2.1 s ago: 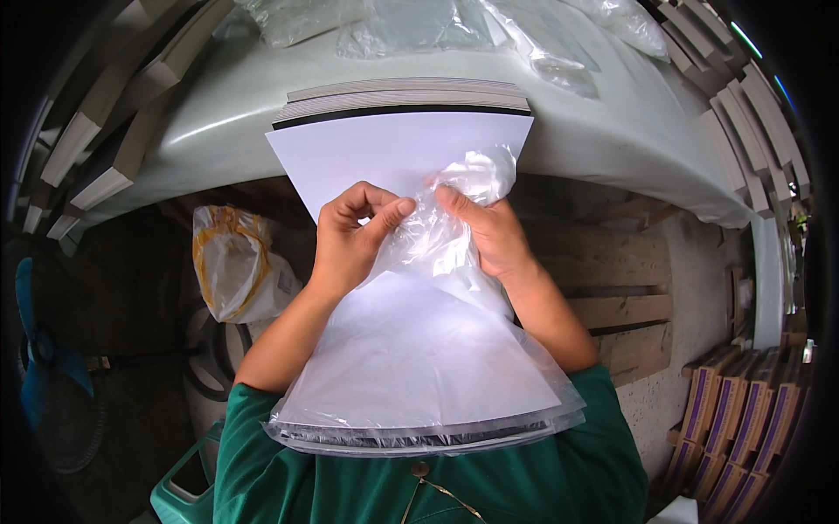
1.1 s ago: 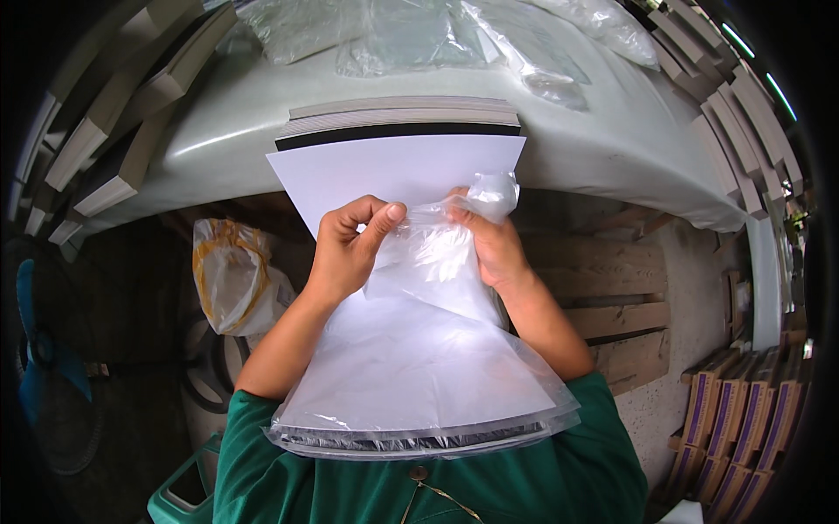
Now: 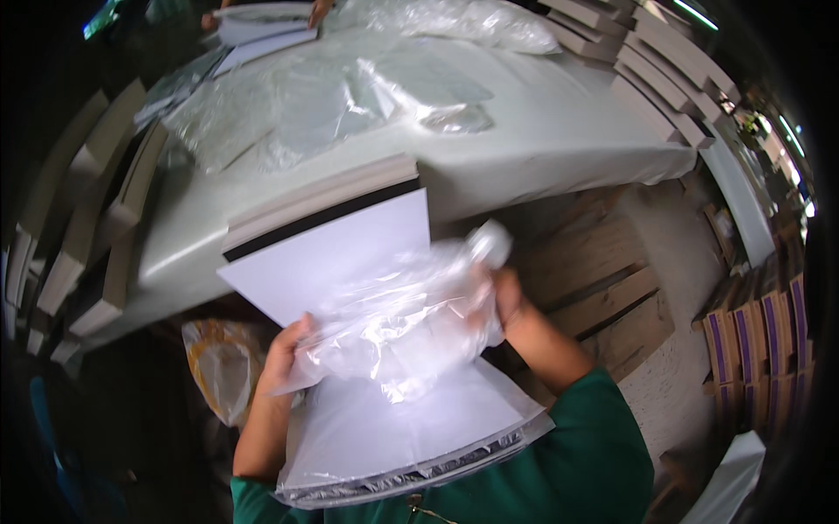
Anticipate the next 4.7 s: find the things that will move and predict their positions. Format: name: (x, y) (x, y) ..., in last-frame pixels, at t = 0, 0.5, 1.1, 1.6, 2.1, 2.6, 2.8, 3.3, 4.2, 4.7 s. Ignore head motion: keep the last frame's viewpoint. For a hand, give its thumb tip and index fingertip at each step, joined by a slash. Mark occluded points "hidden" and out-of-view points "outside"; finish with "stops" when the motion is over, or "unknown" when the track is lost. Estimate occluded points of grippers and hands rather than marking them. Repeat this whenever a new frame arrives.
bunch of clear plastic bags: (472, 282) (466, 281) (487, 330) (479, 331) (402, 271) (381, 289) (384, 283) (377, 295) (448, 313) (462, 293)
black and white board: (341, 269) (328, 283) (379, 354) (384, 380) (409, 412) stops
clear plastic bag: (387, 327) (344, 291) (379, 349) (384, 380) (411, 412) stops
clear plastic bag: hidden hidden hidden hidden hidden hidden hidden hidden (350, 303) (371, 290)
left hand: (295, 327)/(317, 327) (252, 327)/(248, 306) (286, 372)/(295, 359) (322, 352)/(328, 350) (379, 301)/(379, 287) (342, 270)/(339, 277) (328, 257)/(334, 260) (328, 256)/(332, 265) (243, 290)/(263, 306) (291, 313)/(307, 305)
right hand: (460, 265)/(442, 272) (470, 216)/(471, 195) (471, 312)/(447, 301) (465, 308)/(462, 306) (391, 206)/(363, 208) (375, 244)/(368, 233) (371, 245)/(363, 234) (377, 245)/(370, 248) (439, 269)/(430, 261) (451, 233)/(425, 244)

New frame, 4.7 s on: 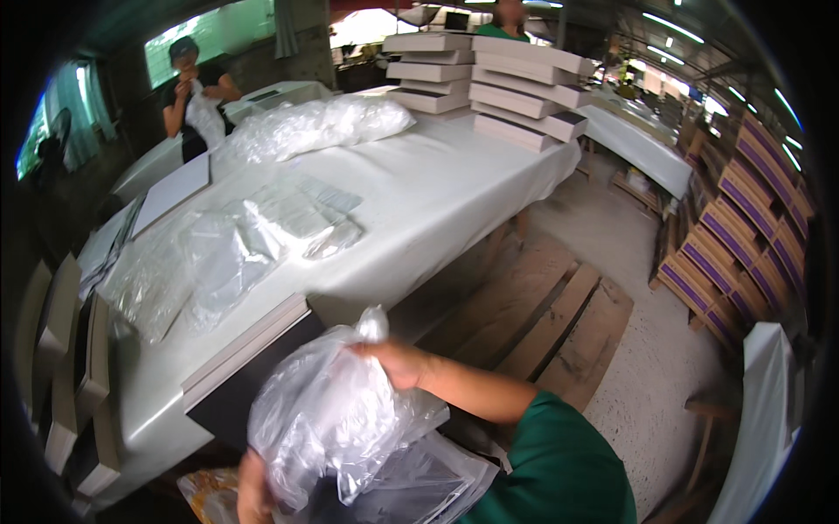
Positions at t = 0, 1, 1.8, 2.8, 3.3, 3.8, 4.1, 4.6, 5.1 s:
bunch of clear plastic bags: (380, 393) (405, 383) (440, 420) (437, 399) (458, 323) (507, 327) (536, 313) (514, 304) (529, 294)
black and white board: (249, 393) (300, 432) (340, 470) (386, 495) (341, 504) stops
clear plastic bag: (315, 413) (300, 448) (346, 472) (390, 500) (341, 504) stops
left hand: (256, 451)/(268, 441) (225, 498)/(207, 472) (277, 502)/(284, 484) (307, 468)/(307, 464) (115, 498)/(112, 478) unknown
right hand: (349, 349)/(334, 365) (370, 386)/(355, 382) (404, 399)/(395, 401) (401, 411)/(398, 416) (490, 245)/(484, 239) (416, 357)/(409, 342) (409, 346)/(403, 331) (394, 344)/(388, 327) (385, 347)/(381, 330)

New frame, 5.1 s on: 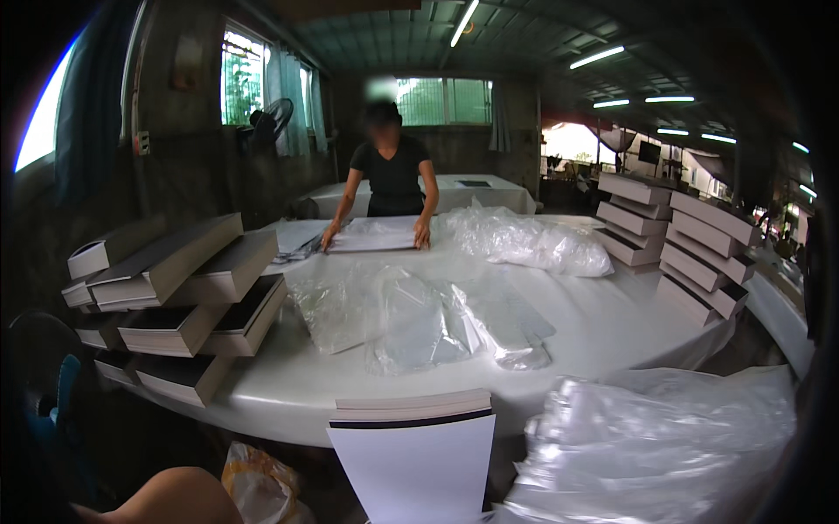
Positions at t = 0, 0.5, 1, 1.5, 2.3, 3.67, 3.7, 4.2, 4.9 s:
bunch of clear plastic bags: (649, 445) (667, 482) (670, 475) (542, 467) (447, 477) (445, 490) (447, 490) (458, 486) (447, 491)
left hand: (242, 509)/(225, 453) (234, 510)/(211, 443) (279, 450)/(260, 387) outside/(366, 519) (436, 481)/(425, 476) (391, 457)/(401, 469) (398, 460)/(404, 472) (412, 471)/(417, 474) (398, 456)/(407, 466)
right hand: (525, 450)/(527, 436) (515, 437)/(517, 421) (514, 437)/(517, 423) (546, 370)/(552, 350) (441, 460)/(433, 458) (457, 471)/(450, 468) (458, 464)/(451, 462) (465, 464)/(460, 455) (462, 481)/(474, 482)

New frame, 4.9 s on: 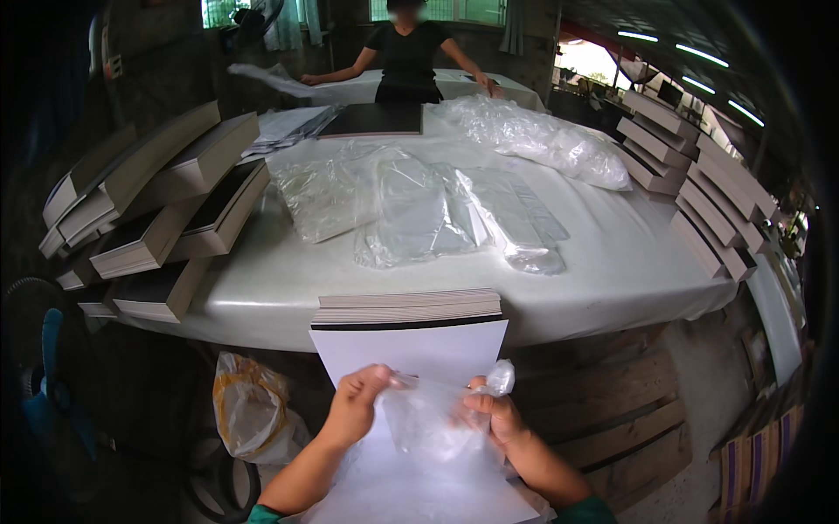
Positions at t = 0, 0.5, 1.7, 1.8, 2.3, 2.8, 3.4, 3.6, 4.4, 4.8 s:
bunch of clear plastic bags: (446, 419) (516, 415) (501, 432) (526, 436) (508, 446) (571, 357) (446, 411) (450, 408) (446, 413) (491, 419)
black and white board: (409, 360) (409, 360) (400, 420) (411, 443) (418, 492) stops
clear plastic bag: hidden (462, 430) (404, 421) (419, 432) (418, 493) stops
left hand: (391, 376)/(402, 387) (395, 434)/(399, 449) (312, 424)/(317, 437) (332, 436)/(341, 436) (354, 434)/(356, 432) (384, 450)/(401, 397) (419, 393)/(416, 389) (408, 392)/(407, 383) (404, 383)/(409, 387) (392, 429)/(405, 445)
right hand: (463, 409)/(475, 410) (533, 364)/(517, 367) (534, 394)/(524, 383) (538, 427)/(536, 406) (482, 429)/(479, 434) (551, 339)/(546, 323) (437, 392)/(427, 377) (447, 387)/(438, 375) (468, 378)/(467, 385) (506, 396)/(505, 380)

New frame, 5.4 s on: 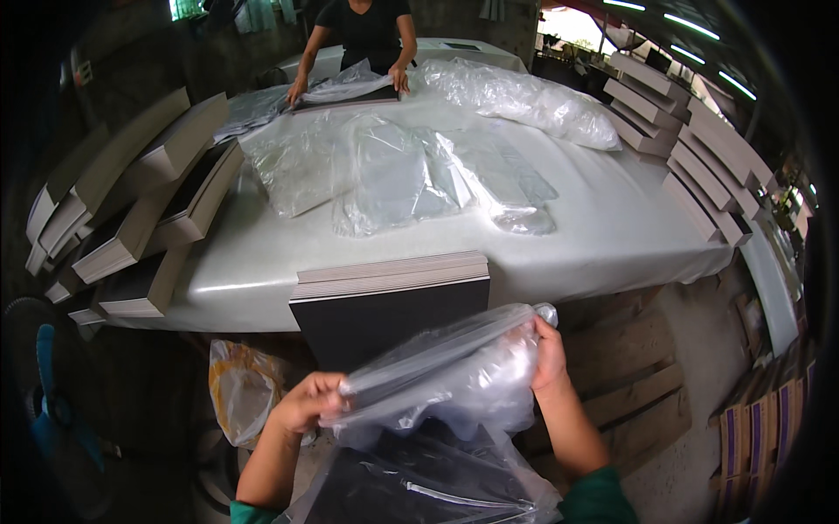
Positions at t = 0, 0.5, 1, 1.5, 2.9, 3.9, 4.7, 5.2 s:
bunch of clear plastic bags: (498, 386) (504, 409) (496, 367) (528, 420) (504, 361) (428, 382) (429, 386) (443, 383)
black and white board: (387, 330) (387, 330) (396, 353) (409, 422) (413, 454) (421, 475) stops
clear plastic bag: (426, 373) (430, 396) (397, 317) (414, 418) (416, 457) (423, 475) stops
left hand: (315, 368)/(328, 380) (331, 429)/(352, 417) (292, 339)/(300, 288) (330, 410)/(347, 399) (341, 473)/(372, 451) (385, 362)/(384, 353) (397, 364)/(401, 366) (399, 388)/(406, 400)
right hand: (526, 311)/(505, 310) (547, 345)/(507, 338) (510, 307)/(500, 279) (542, 398)/(526, 385) (503, 332)/(492, 321) (427, 353)/(424, 350) (422, 354)/(419, 356) (455, 379)/(453, 366)

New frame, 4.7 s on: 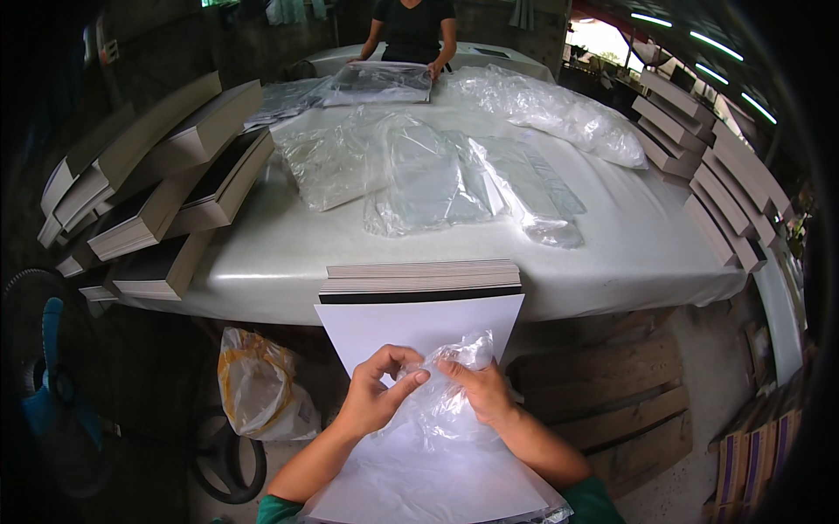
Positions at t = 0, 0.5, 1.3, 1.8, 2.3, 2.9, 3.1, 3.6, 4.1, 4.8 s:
bunch of clear plastic bags: (448, 390) (461, 388) (521, 378) (528, 409) (508, 379) (540, 400) (522, 399) (537, 392) (459, 387) (440, 399)
black and white board: (417, 338) (417, 338) (417, 338) (417, 338) (418, 352) (449, 416) (453, 454) (432, 482) stops
clear plastic bag: hidden hidden (440, 406) (452, 398) (423, 325) (435, 421) (447, 457) (432, 482) stops
left hand: (418, 367)/(420, 369) (417, 390)/(423, 403) (358, 407)/(358, 409) (364, 397)/(376, 402) (316, 338)/(312, 321) (343, 415)/(348, 406) (368, 414)/(369, 409) (352, 399)/(346, 403) (445, 416)/(436, 413) (410, 368)/(414, 370)
right hand: (444, 358)/(440, 360) (474, 384)/(473, 371) (510, 353)/(492, 357) (565, 369)/(529, 331) (532, 300)/(539, 287) (537, 398)/(519, 392) (508, 406)/(503, 405) (569, 348)/(565, 348) (464, 377)/(450, 370) (450, 357)/(446, 357)

